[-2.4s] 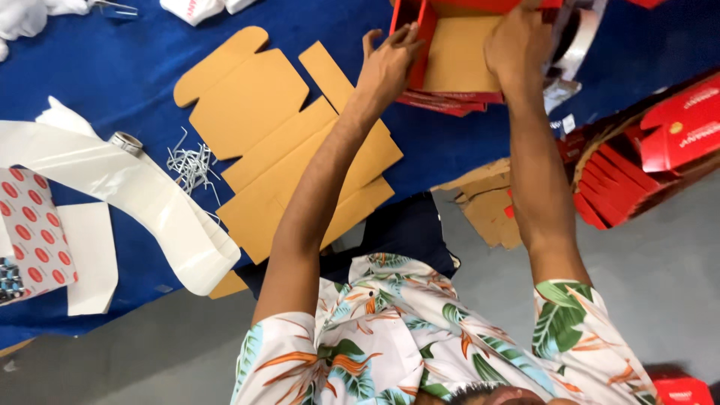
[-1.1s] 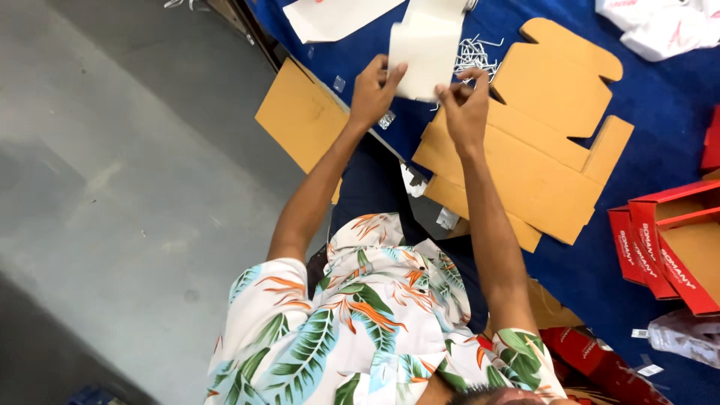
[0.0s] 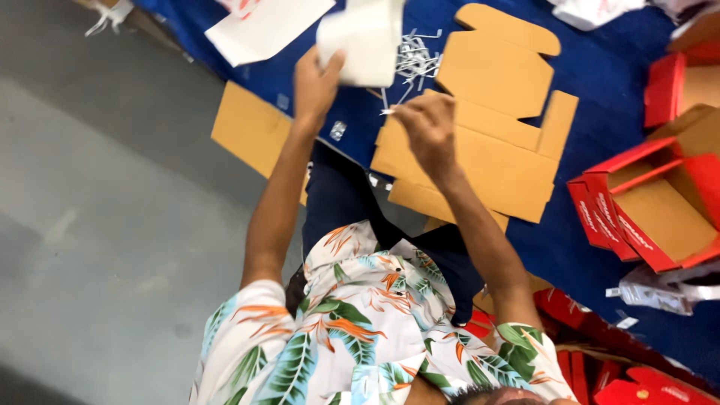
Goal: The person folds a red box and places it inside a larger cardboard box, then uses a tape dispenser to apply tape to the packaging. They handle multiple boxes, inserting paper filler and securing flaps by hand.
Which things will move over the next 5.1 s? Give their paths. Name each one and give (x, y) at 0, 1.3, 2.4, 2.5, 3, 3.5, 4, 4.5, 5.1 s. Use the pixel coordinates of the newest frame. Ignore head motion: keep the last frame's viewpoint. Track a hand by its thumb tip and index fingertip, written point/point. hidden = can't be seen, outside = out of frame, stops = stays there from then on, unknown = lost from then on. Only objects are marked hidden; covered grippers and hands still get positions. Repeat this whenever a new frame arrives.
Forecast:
small white barcode label: (388, 111) (495, 59) stops
piece of clear tape: hidden hidden hidden hidden hidden (630, 311) (608, 290) (578, 260) (549, 223)
left hand: (342, 54)/(342, 53) (414, 53)/(409, 50) (482, 93)/(485, 91) (466, 102)/(472, 97) (465, 103)/(470, 100) (464, 104)/(470, 102) (471, 106)/(477, 103) (566, 212)/(553, 211) (548, 210)/(529, 216)
right hand: (403, 112)/(403, 109) (496, 65)/(512, 50) (684, 372)/(679, 362) (667, 333)/(664, 323) (640, 293)/(628, 291) (647, 324)/(646, 323) (589, 298)/(581, 302) (595, 271)/(577, 259) (541, 230)/(534, 225)

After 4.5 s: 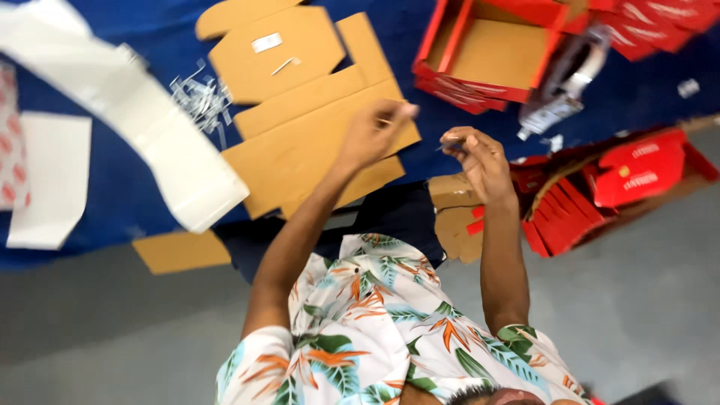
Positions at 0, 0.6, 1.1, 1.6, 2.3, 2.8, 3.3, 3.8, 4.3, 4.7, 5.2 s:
red and brown folding cardboard box: (309, 129) (309, 129) (309, 129) (309, 129) (309, 129) (309, 129) (309, 129) (309, 129) (314, 101) (308, 114) (308, 114)
small white barcode label: (267, 43) (267, 43) (267, 43) (267, 43) (267, 43) (267, 43) (267, 43) (267, 43) (267, 43) (263, 13) (283, 40)
small silver hex key: (285, 65) (285, 65) (285, 65) (285, 65) (285, 65) (285, 65) (285, 65) (285, 65) (285, 65) (277, 41) (291, 59)
piece of clear tape: (447, 144) (387, 141) (310, 93) (291, 82) (275, 43) (277, 39) (276, 37) (277, 36) (277, 36) (287, 41) hidden
left hand: (409, 111)/(407, 115) (385, 127)/(384, 140) (310, 78)/(305, 82) (285, 66)/(293, 70) (273, 30)/(265, 33) (259, 17)/(221, 15) (268, 21)/(230, 24) (241, 15)/(226, 25) (291, 105)/(253, 71) (266, 88)/(251, 75) (293, 149)/(274, 100)
right hand: (473, 139)/(453, 140) (396, 146)/(389, 146) (324, 98)/(327, 98) (348, 85)/(332, 85) (290, 46)/(311, 27) (302, 56)/(318, 24) (283, 47)/(306, 17) (283, 52)/(300, 20) (359, 182)/(327, 122) (343, 169)/(332, 150) (336, 140)/(334, 132)

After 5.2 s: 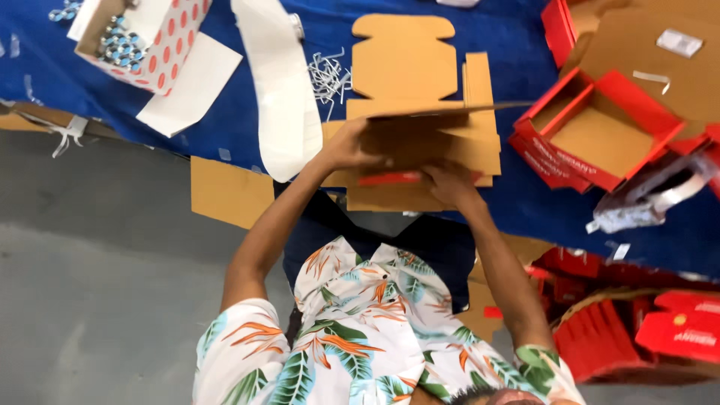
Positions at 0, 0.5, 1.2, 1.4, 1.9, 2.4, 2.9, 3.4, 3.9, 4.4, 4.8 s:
red and brown folding cardboard box: (411, 141) (411, 143) (406, 140) (404, 137) (408, 133) (399, 134) (402, 131) (404, 133) (399, 128) (406, 123) (404, 123)
small white barcode label: (411, 76) (415, 100) (410, 93) (409, 94) (410, 96) (409, 66) (412, 66) (413, 65) (413, 58) stops
small silver hex key: (411, 92) (413, 109) (410, 103) (408, 103) (407, 95) (407, 87) (409, 84) (409, 85) (409, 77) stops
left hand: (386, 164)/(388, 118) (380, 183)/(379, 121) (387, 177)/(376, 110) (389, 176)/(378, 109) (389, 176)/(374, 110) (391, 176)/(374, 99) (396, 173)/(375, 100) (404, 172)/(380, 108) (365, 115)/(363, 107) (357, 120)/(367, 107) (357, 123)/(364, 110)
right hand: (419, 172)/(419, 165) (459, 175)/(448, 169) (463, 132)/(470, 128) (465, 130)/(488, 120) (463, 93)/(465, 81) (413, 145)/(435, 120) (420, 138)/(435, 109) (429, 138)/(436, 119) (442, 131)/(448, 109) (367, 166)/(377, 157) (376, 141)/(369, 106)

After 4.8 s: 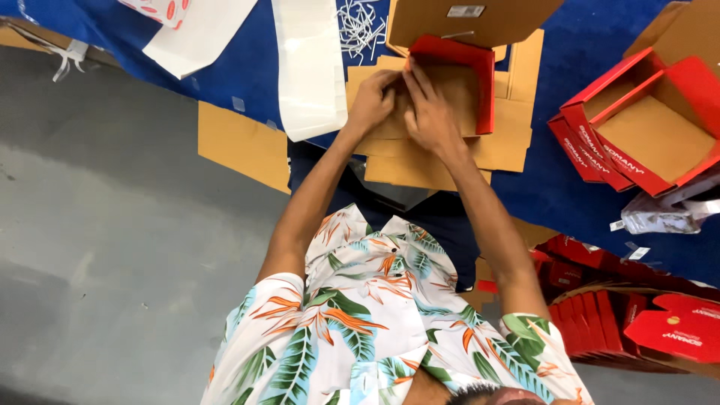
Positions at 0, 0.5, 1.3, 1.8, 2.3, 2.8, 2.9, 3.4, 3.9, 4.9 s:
red and brown folding cardboard box: (444, 92) (444, 87) (457, 91) (566, 74) (704, 127) (707, 122) (709, 125) outside (656, 142) (656, 142)
long white label backing strip: (309, 54) (309, 54) (309, 54) (309, 54) (309, 54) (309, 54) (309, 54) (309, 54) (309, 54) (320, 38)
small white barcode label: (465, 11) (462, 13) (487, 10) outside hidden hidden hidden hidden hidden hidden
small silver hex key: (459, 35) (456, 35) (475, 35) (602, 55) outside hidden hidden hidden hidden hidden
left hand: (391, 87)/(401, 72) (389, 48)/(386, 54) (422, 83)/(417, 66) (519, 49)/(536, 9) (656, 95)/(658, 83) (670, 91)/(660, 82) (676, 93)/(663, 81) (678, 83)/(661, 66) (324, 159)/(281, 133) (303, 65)/(324, 82)
right hand: (411, 111)/(410, 70) (405, 99)/(411, 71) (489, 102)/(501, 97) (586, 110)/(593, 113) (684, 186)/outside (700, 167)/outside outside/(716, 168) outside (394, 158)/(417, 118) (315, 103)/(311, 86)

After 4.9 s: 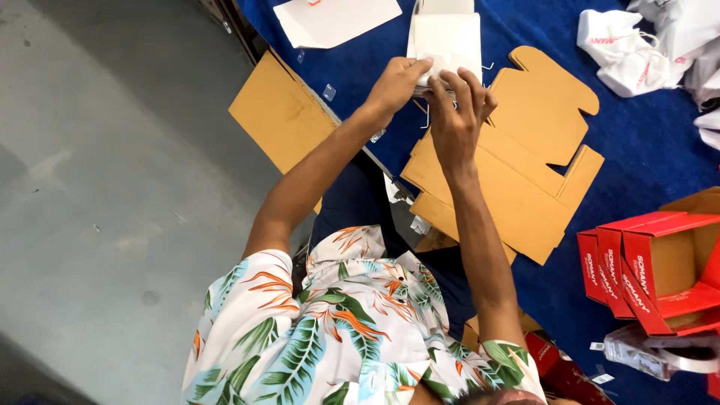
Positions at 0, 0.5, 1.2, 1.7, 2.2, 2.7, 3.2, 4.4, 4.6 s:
long white label backing strip: (444, 45) (459, 48) (421, 38) stops
small white barcode label: hidden hidden (531, 89) (549, 79) (522, 89) stops
small silver hex key: hidden hidden hidden hidden hidden (508, 120) (505, 132) (499, 132) (509, 133)
left hand: (428, 60)/(436, 83) (438, 58)/(442, 80) (366, 122)/(360, 113) (490, 73)/(503, 59) (461, 50)/(457, 49) (505, 115)/(500, 114) (499, 131)/(497, 128) (497, 131)/(495, 129) (502, 133)/(502, 128)
right hand: (425, 96)/(433, 80) (434, 95)/(434, 84) (531, 86)/(562, 69) (548, 71)/(581, 76) (594, 93)/(595, 90) (564, 286)/(561, 280) (655, 393)/(642, 389) (563, 341)/(556, 334) (572, 350)/(555, 335)

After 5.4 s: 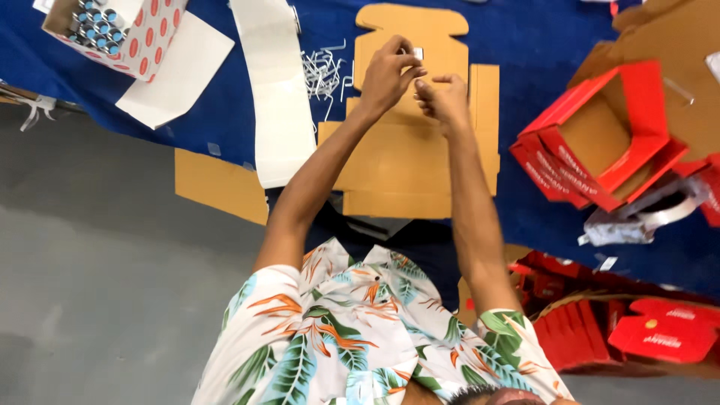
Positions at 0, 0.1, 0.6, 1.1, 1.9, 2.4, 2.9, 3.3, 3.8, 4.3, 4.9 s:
red and brown folding cardboard box: (407, 144) (407, 144) (407, 144) (407, 144) (410, 125) (406, 132) (422, 143) (418, 141) (414, 133) (428, 136) (407, 124)
small white barcode label: (416, 53) (416, 53) (416, 53) (416, 53) (407, 41) (439, 31) (434, 101) (432, 95) (428, 86) (438, 89) (424, 64)
small silver hex key: (410, 90) (409, 88) (403, 75) (403, 75) (406, 63) (426, 63) (424, 77) (422, 86) (420, 98) (430, 100) (417, 81)
piece of clear tape: (419, 81) (408, 75) (400, 76) (401, 81) (407, 69) (426, 66) hidden hidden hidden hidden hidden
left hand: (424, 70)/(419, 64) (414, 60)/(407, 56) (399, 58)/(369, 19) (390, 51)/(370, 23) (370, 112)/(360, 95) (368, 101)/(380, 88) (384, 180)/(389, 107) (384, 182)/(391, 106) (389, 178)/(389, 105) (399, 179)/(400, 106) (388, 172)/(383, 96)
right hand: (420, 81)/(435, 77) (407, 72)/(427, 70) (405, 92)/(430, 93) (405, 112)/(427, 79) (417, 183)/(409, 173) (416, 172)/(411, 165) (468, 183)/(466, 180) (499, 124)/(502, 119) (484, 127)/(490, 121) (505, 102)/(511, 71) (435, 137)/(456, 106)

